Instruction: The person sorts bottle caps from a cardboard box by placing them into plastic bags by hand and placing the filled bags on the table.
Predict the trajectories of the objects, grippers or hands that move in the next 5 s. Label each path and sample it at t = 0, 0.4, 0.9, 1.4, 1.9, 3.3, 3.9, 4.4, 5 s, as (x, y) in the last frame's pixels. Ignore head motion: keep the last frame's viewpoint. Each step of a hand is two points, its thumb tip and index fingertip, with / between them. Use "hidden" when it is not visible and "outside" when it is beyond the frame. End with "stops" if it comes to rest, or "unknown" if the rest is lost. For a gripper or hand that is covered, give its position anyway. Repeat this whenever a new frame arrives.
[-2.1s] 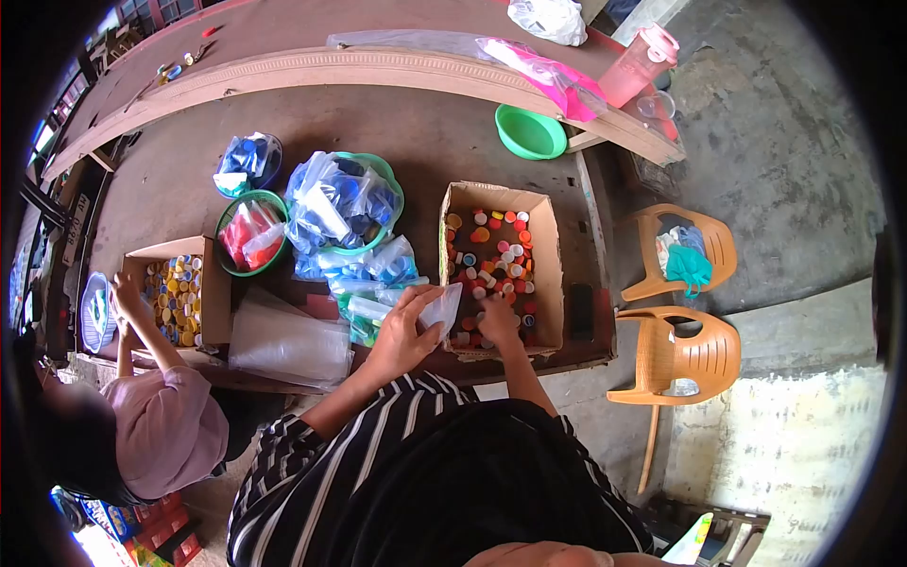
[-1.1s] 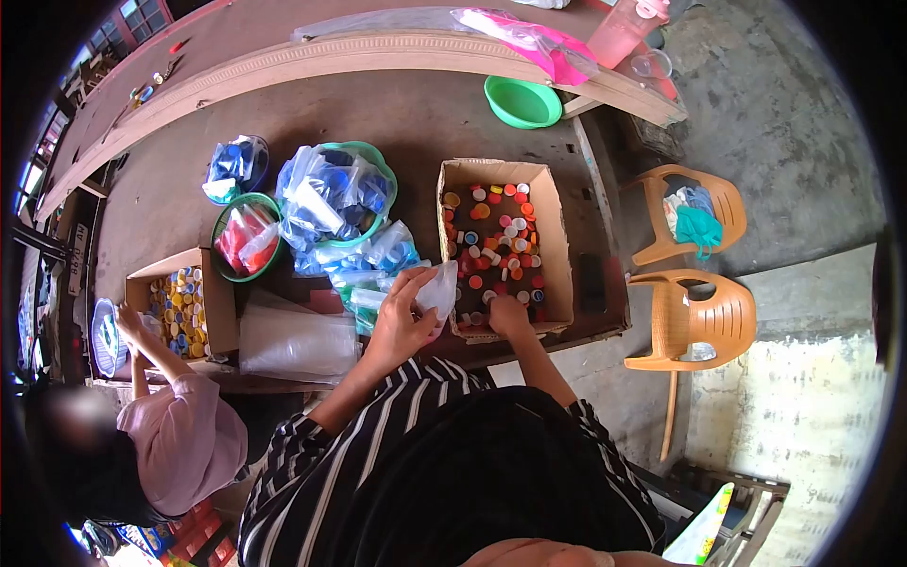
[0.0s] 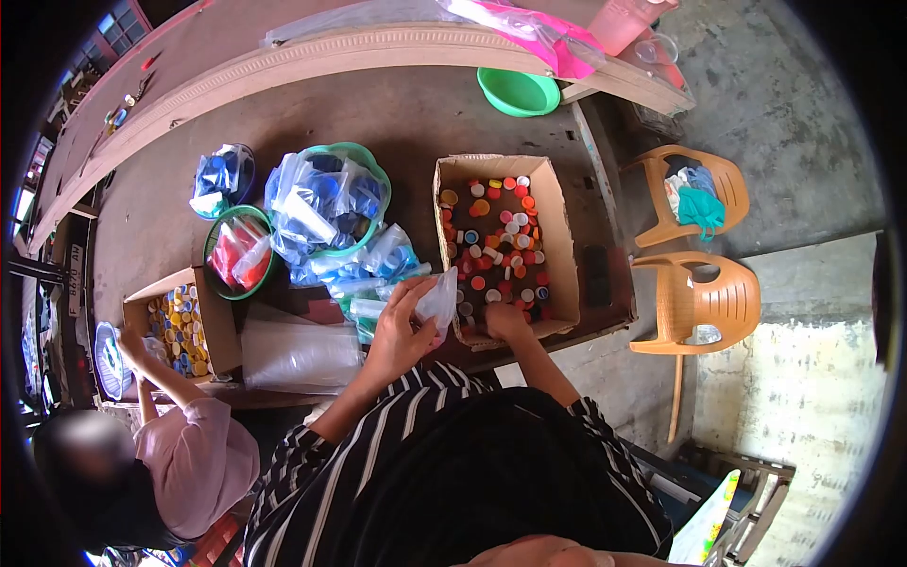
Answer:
clear plastic bag: (438, 302) (441, 301) (445, 309) (447, 312) (438, 303) (437, 307) (430, 300) (429, 317) (429, 334)
red-orange bottle cap: hidden hidden (492, 296) (437, 318) (429, 311) hidden hidden hidden hidden
left hand: (430, 324)/(434, 282) (433, 320)/(437, 282) (439, 331)/(441, 289) (447, 335)/(444, 289) (434, 323)/(433, 281) (437, 313)/(433, 272) (432, 308)/(425, 267) (441, 328)/(426, 273) (428, 355)/(429, 332)
right hand: (490, 322)/(488, 318) (496, 316)/(499, 312) (486, 309)/(493, 301) (485, 300)/(492, 262) (477, 298)/(475, 291) (476, 329)/(476, 326) (468, 280)/(471, 270) (452, 323)/(453, 312) (462, 360)/(464, 347)

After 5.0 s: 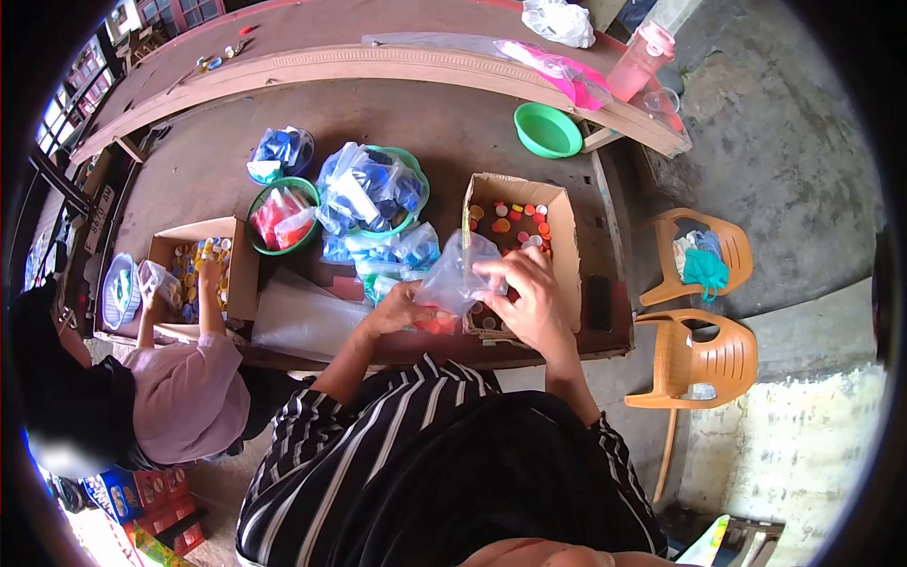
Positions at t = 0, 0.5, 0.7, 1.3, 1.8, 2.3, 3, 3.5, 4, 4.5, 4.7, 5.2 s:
clear plastic bag: (452, 285) (422, 298) (419, 294) (428, 334) (425, 347) (434, 277) (430, 300) (429, 291) (427, 285) (434, 288) stops
left hand: (444, 317)/(447, 301) (421, 305)/(423, 309) (412, 301)/(414, 303) (401, 350)/(409, 343) (398, 354)/(401, 350) (409, 264)/(418, 281) (407, 288)/(405, 295) (412, 291)/(430, 276) (416, 270)/(408, 272) (414, 284)/(425, 270) (413, 286)/(427, 270) (418, 291)/(433, 264)
right hand: (481, 294)/(485, 276) (453, 302)/(451, 281) (455, 293)/(465, 284) (422, 351)/(415, 331) (432, 358)/(430, 359) (451, 282)/(446, 290) (445, 322)/(435, 305) (491, 289)/(501, 277) (505, 282)/(503, 279) (491, 297)/(492, 288) (499, 283)/(501, 276) (507, 269)/(507, 264)

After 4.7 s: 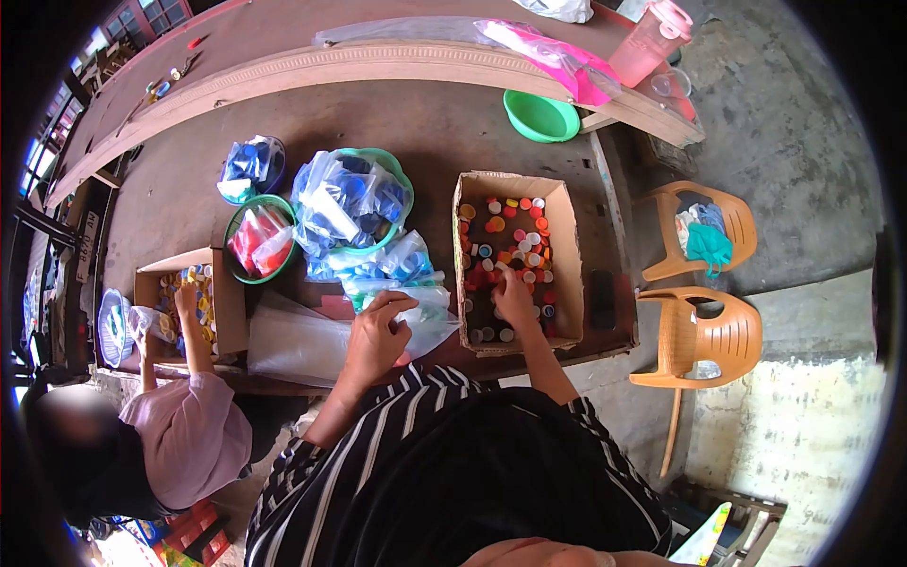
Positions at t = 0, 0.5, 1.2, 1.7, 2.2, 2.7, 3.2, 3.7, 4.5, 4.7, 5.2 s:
clear plastic bag: (424, 325) (426, 321) (415, 335) (417, 323) (420, 317) (421, 324) (417, 337) (403, 343) (423, 380) (425, 377) (431, 384)
left hand: (400, 325)/(413, 306) (406, 332)/(420, 299) (404, 337)/(413, 298) (398, 327)/(409, 289) (398, 322)/(410, 284) (401, 329)/(413, 291) (405, 335)/(415, 300) (398, 329)/(394, 292) (407, 400)/(410, 381) (403, 394)/(404, 394) (408, 403)/(409, 401)
right hand: (495, 291)/(497, 282) (504, 275)/(503, 270) (433, 332)/(423, 315) (529, 293)/(532, 290) (527, 284)/(534, 278) (509, 293)/(509, 284) (439, 336)/(440, 323) (428, 336)/(435, 328) (442, 398)/(437, 385) (441, 401)/(441, 397) (450, 402)/(452, 384)

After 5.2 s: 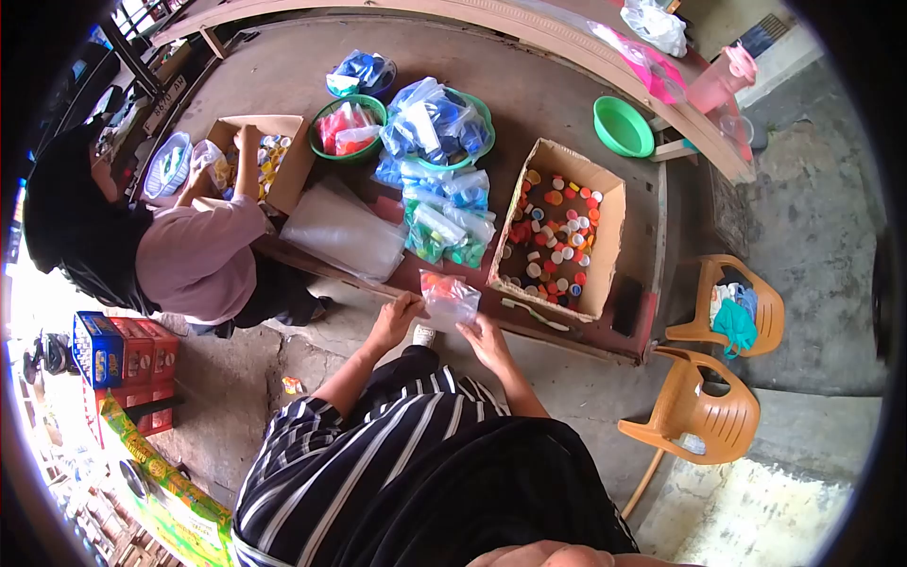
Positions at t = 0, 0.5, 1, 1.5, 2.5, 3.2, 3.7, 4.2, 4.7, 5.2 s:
left hand: (420, 304)/(421, 305) (423, 340)/(419, 338) (408, 327)/(406, 327) (411, 317)/(403, 307) (413, 324)/(412, 321) (419, 322)/(420, 283) (420, 315)/(433, 279) (433, 300)/(436, 282) (425, 283)/(421, 279) (411, 320)/(410, 312)
right hand: (457, 327)/(466, 313) (434, 339)/(446, 335) (461, 341)/(465, 321) (458, 328)/(476, 317) (450, 337)/(454, 333) (448, 323)/(466, 302) (444, 316)/(463, 294) (451, 306)/(482, 293) (453, 314)/(477, 293) (445, 328)/(452, 318)

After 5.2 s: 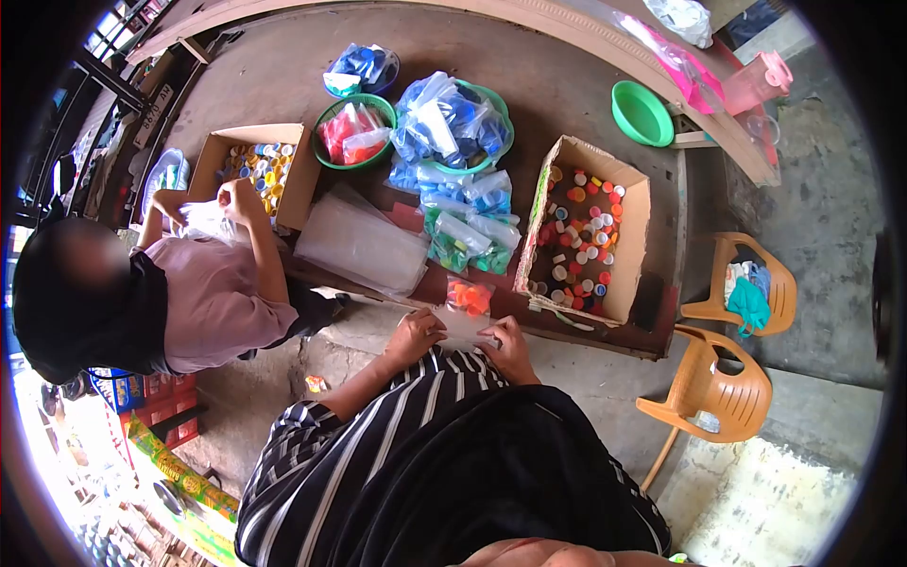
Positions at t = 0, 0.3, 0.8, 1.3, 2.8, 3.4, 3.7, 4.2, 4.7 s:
clear plastic bag: (466, 309) (465, 310) (466, 309) (469, 302) (479, 290) (444, 270) (408, 204) (411, 197) (408, 194)
left hand: (443, 338)/(441, 331) (438, 332)/(437, 326) (441, 324)/(438, 311) (448, 316)/(444, 312) (468, 304)/(482, 285) (437, 258)/(441, 252) (398, 193)/(405, 188) (401, 183)/(406, 163) (423, 201)/(413, 169)
right hand: (477, 344)/(483, 333) (478, 342)/(480, 340) (480, 341)/(487, 332) (485, 328)/(491, 324) (490, 302)/(491, 297) (485, 302)/(494, 288) (477, 312)/(489, 302) stops

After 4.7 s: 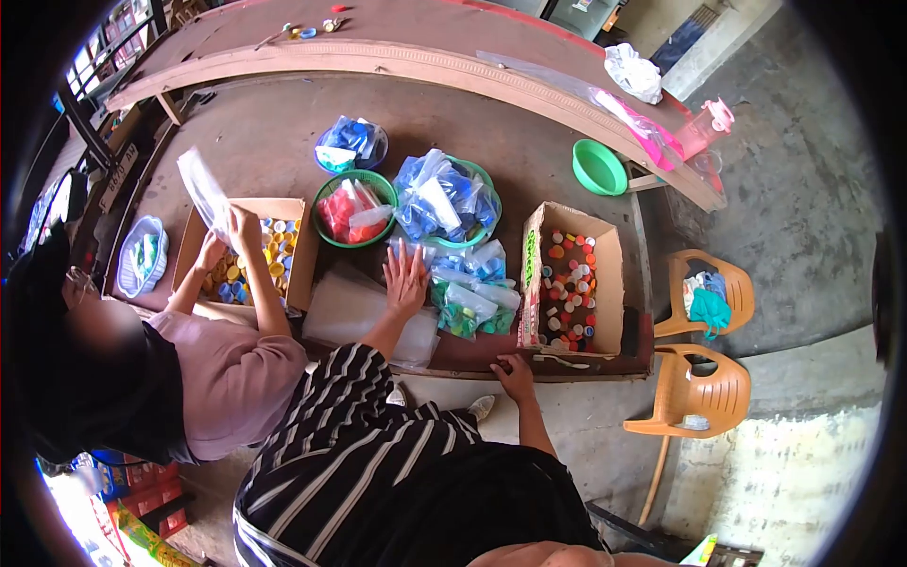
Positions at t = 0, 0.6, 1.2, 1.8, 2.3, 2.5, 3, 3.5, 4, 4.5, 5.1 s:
clear plastic bag: hidden (369, 320) (369, 320) (399, 319) (502, 307) (514, 305) (528, 317) (546, 311) (549, 312) (553, 302) (558, 309)
orange bottle cap: hidden hidden hidden hidden hidden hidden hidden hidden hidden (577, 253) (558, 297)
left hand: (430, 275)/(419, 245) (407, 349)/(398, 314) (399, 337)/(396, 331) (431, 321)/(426, 318) (535, 326)/(529, 316) (558, 335)/(548, 326) (545, 318)/(542, 316) (542, 315)/(550, 311) (549, 304)/(549, 290) (547, 292)/(552, 272) (551, 309)/(559, 282)
right hand: (492, 366)/(499, 357) (492, 366)/(500, 357) (492, 367)/(500, 357) (489, 351)/(491, 343) (539, 330)/(540, 329) (552, 338)/(554, 330) (565, 317)/(567, 309) (539, 246)/(536, 236) (569, 270)/(570, 266) (581, 254)/(577, 248) (581, 279)/(574, 270)

